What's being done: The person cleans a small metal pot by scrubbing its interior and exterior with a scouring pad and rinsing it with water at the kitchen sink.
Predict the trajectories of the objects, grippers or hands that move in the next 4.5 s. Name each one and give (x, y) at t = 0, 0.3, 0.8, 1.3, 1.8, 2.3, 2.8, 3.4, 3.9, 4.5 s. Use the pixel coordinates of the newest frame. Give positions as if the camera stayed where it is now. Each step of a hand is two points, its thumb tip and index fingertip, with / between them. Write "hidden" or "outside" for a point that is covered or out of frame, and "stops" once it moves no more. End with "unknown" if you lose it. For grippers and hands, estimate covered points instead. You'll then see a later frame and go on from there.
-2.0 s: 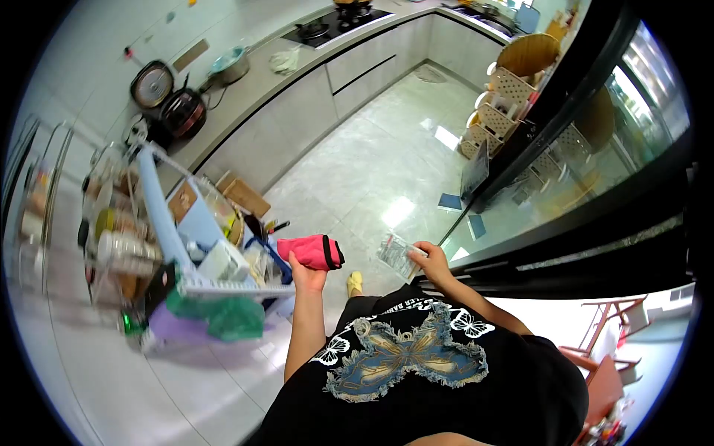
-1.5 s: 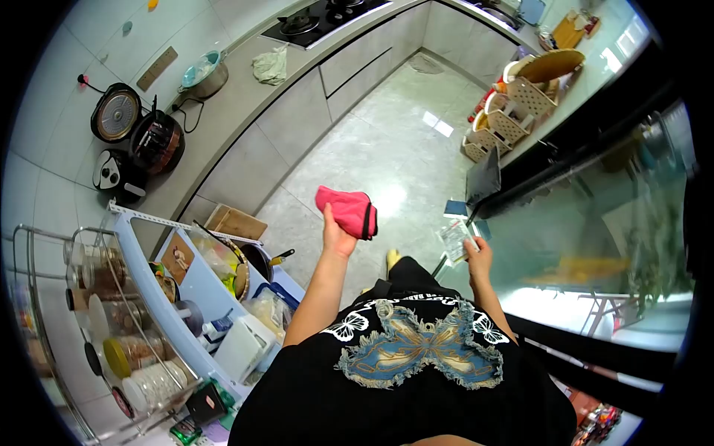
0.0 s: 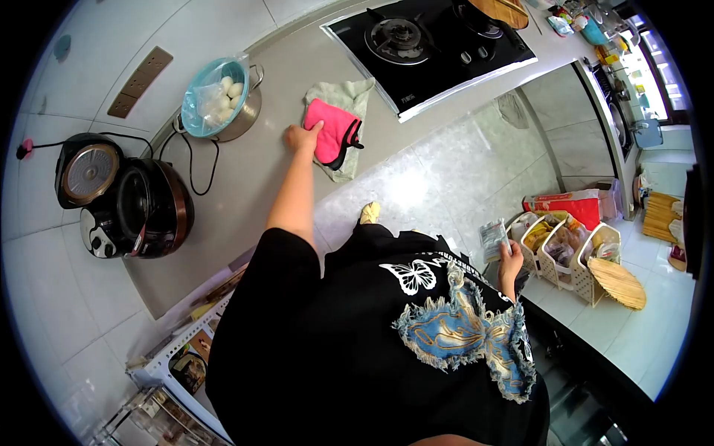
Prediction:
pink cloth with black trim: (332, 132) (352, 136) (296, 146) (296, 146) (296, 146) hidden hidden hidden hidden hidden
small white packet: (494, 240) (491, 228) (508, 223) (569, 212) (596, 163) (595, 104) (606, 92) (607, 70) stops
left hand: (320, 122)/(294, 126) (347, 128)/(334, 125) (264, 143)/(240, 148) (523, 164)/(522, 163) (591, 163)/(586, 162) (591, 101)/(588, 100) (601, 88)/(599, 89) (603, 64)/(602, 66) (597, 59)/(594, 54) (601, 67)/(598, 59)
right hand: (503, 241)/(503, 243) (501, 229)/(501, 229) (515, 229)/(515, 230) (574, 222)/(573, 218) (599, 173)/(597, 168) (607, 177)/(605, 175) (611, 191)/(610, 189) (618, 158)/(617, 157) (620, 153)/(619, 152) (627, 158)/(625, 157)

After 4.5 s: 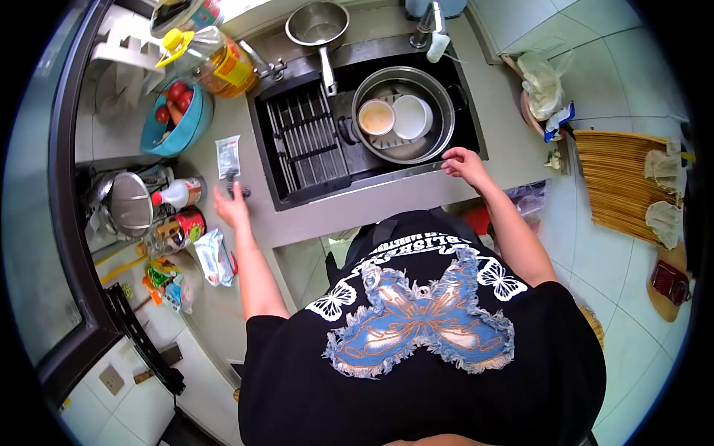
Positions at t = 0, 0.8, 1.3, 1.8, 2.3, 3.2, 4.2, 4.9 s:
small steel saucepan: (318, 27) (318, 27) (318, 27) (318, 27) (318, 27) (310, 34) (302, 115) (298, 146)
left hand: (234, 184)/(217, 187) (407, 61)/(416, 63) (407, 63)/(423, 64) (404, 75)/(416, 75) (415, 88)/(412, 78) (320, 73)/(314, 78) (309, 190)/(305, 200) (292, 224)/(293, 238)
right hand: (448, 162)/(444, 157) (423, 11)/(420, 12) (410, 68)/(403, 66) (404, 78)/(412, 83) (434, 29)/(439, 17) (446, 93)/(441, 85) (409, 130)/(400, 123) (432, 149)/(425, 143)

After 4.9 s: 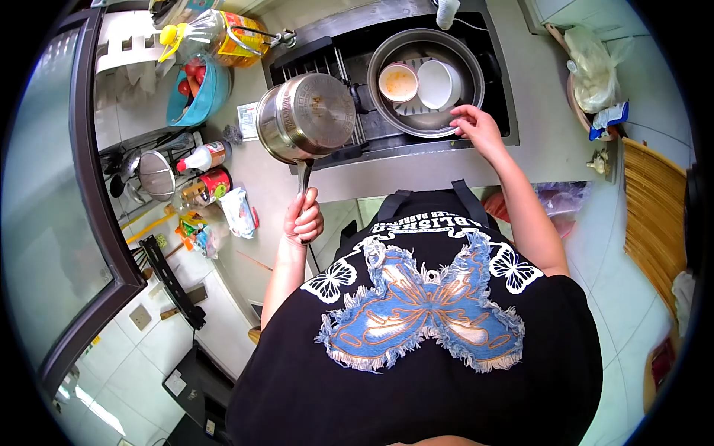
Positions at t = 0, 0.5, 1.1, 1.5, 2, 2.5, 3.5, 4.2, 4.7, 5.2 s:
small steel saucepan: (307, 117) (298, 124) (374, 106) (381, 86) (429, 45) (415, 55) (263, 172) (260, 171) (263, 163) (275, 153)
left hand: (301, 192)/(302, 206) (312, 197)/(311, 209) (362, 179)/(353, 181) (378, 144)/(384, 153) (427, 112)/(419, 128) (431, 118)/(423, 130) (308, 205)/(310, 201) (308, 202)/(309, 197) (310, 200)/(313, 194) (325, 193)/(323, 189)
right hand: (458, 122)/(451, 114) (444, 122)/(436, 114) (418, 106)/(411, 100) (444, 64)/(439, 79) outside outside (465, 83)/(455, 76) (461, 83)/(448, 75) (440, 81)/(427, 74) (292, 95)/(272, 91)

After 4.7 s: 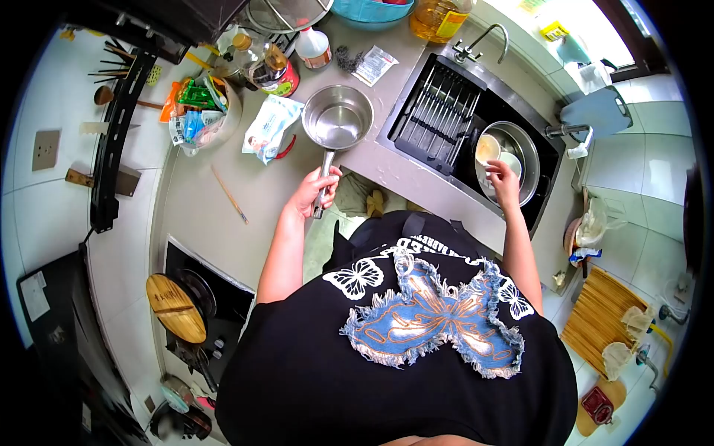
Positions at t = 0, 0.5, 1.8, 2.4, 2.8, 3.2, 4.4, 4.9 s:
small steel saucepan: (338, 117) (345, 117) (492, 72) (492, 72) (492, 72) (492, 72) (385, 170) (446, 192)
steel wool scouring pad: (348, 59) (348, 59) (578, 29) outside outside outside (429, 165) (420, 193)
left hand: (336, 178)/(340, 175) (347, 182)/(346, 177) (567, 7)/(574, 2) outside outside outside (378, 210)/(368, 218) (420, 228)/(409, 235)
right hand: (493, 174)/(489, 162) (392, 87)/(380, 69) (592, 31)/(585, 23) outside outside (576, 3)/outside (430, 171)/(424, 157) (412, 193)/(410, 187)

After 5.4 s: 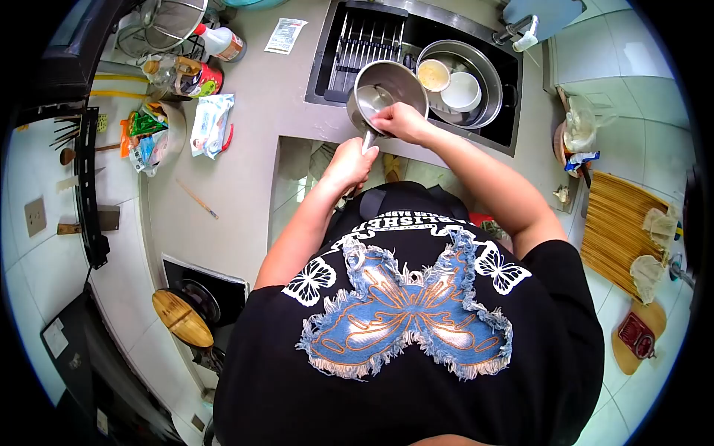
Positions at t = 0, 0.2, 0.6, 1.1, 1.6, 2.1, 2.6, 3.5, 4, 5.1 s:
small steel saucepan: (388, 98) (384, 98) (387, 107) (393, 107) (379, 102) (374, 101) (372, 93) (365, 90) (375, 96) (374, 94)
steel wool scouring pad: (380, 122) (390, 127) (409, 128) (371, 112) (380, 99) (373, 125) (355, 108) (371, 86) (367, 119) (395, 121)
left hand: (377, 147)/(368, 158) (368, 150)/(358, 160) (370, 156)/(357, 167) (374, 156)/(362, 167) (367, 153)/(356, 164) (363, 153)/(354, 165) (360, 147)/(351, 159) (353, 141)/(341, 154) (359, 149)/(347, 159) (353, 145)/(340, 153)
right hand: (376, 127)/(378, 126) (393, 124)/(391, 122) (413, 132)/(406, 128) (379, 114)/(371, 111) (385, 102)/(383, 101) (383, 133)/(373, 128) (361, 114)/(350, 105) (377, 91)/(373, 89) (376, 123)/(364, 121) (402, 117)/(390, 116)

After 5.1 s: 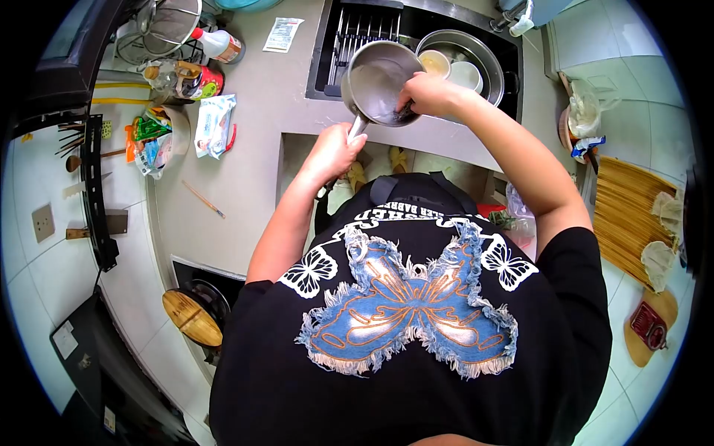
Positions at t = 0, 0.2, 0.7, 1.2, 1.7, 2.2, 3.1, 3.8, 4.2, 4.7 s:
small steel saucepan: (385, 84) (393, 83) (397, 85) (411, 77) (420, 81) (419, 90) (412, 86) (413, 81) (420, 93) (416, 72)
steel wool scouring pad: (405, 111) (379, 109) (407, 109) (381, 84) (392, 73) (418, 66) (434, 85) (431, 102) (415, 65) (424, 50)
left hand: (365, 136)/(352, 145) (374, 135)/(360, 145) (374, 136)/(362, 146) (385, 131)/(374, 135) (389, 135)/(377, 133) (388, 137)/(375, 146) (385, 130)/(371, 136) (385, 124)/(370, 133) (388, 135)/(375, 142) (388, 120)/(372, 127)
right hand: (412, 108)/(400, 107) (384, 110)/(377, 102) (410, 114)/(410, 111) (377, 90)/(372, 80) (387, 70)/(385, 67) (426, 87)/(423, 83) (439, 97)/(442, 97) (437, 100)/(436, 98) (425, 81)/(424, 78) (435, 70)/(434, 67)

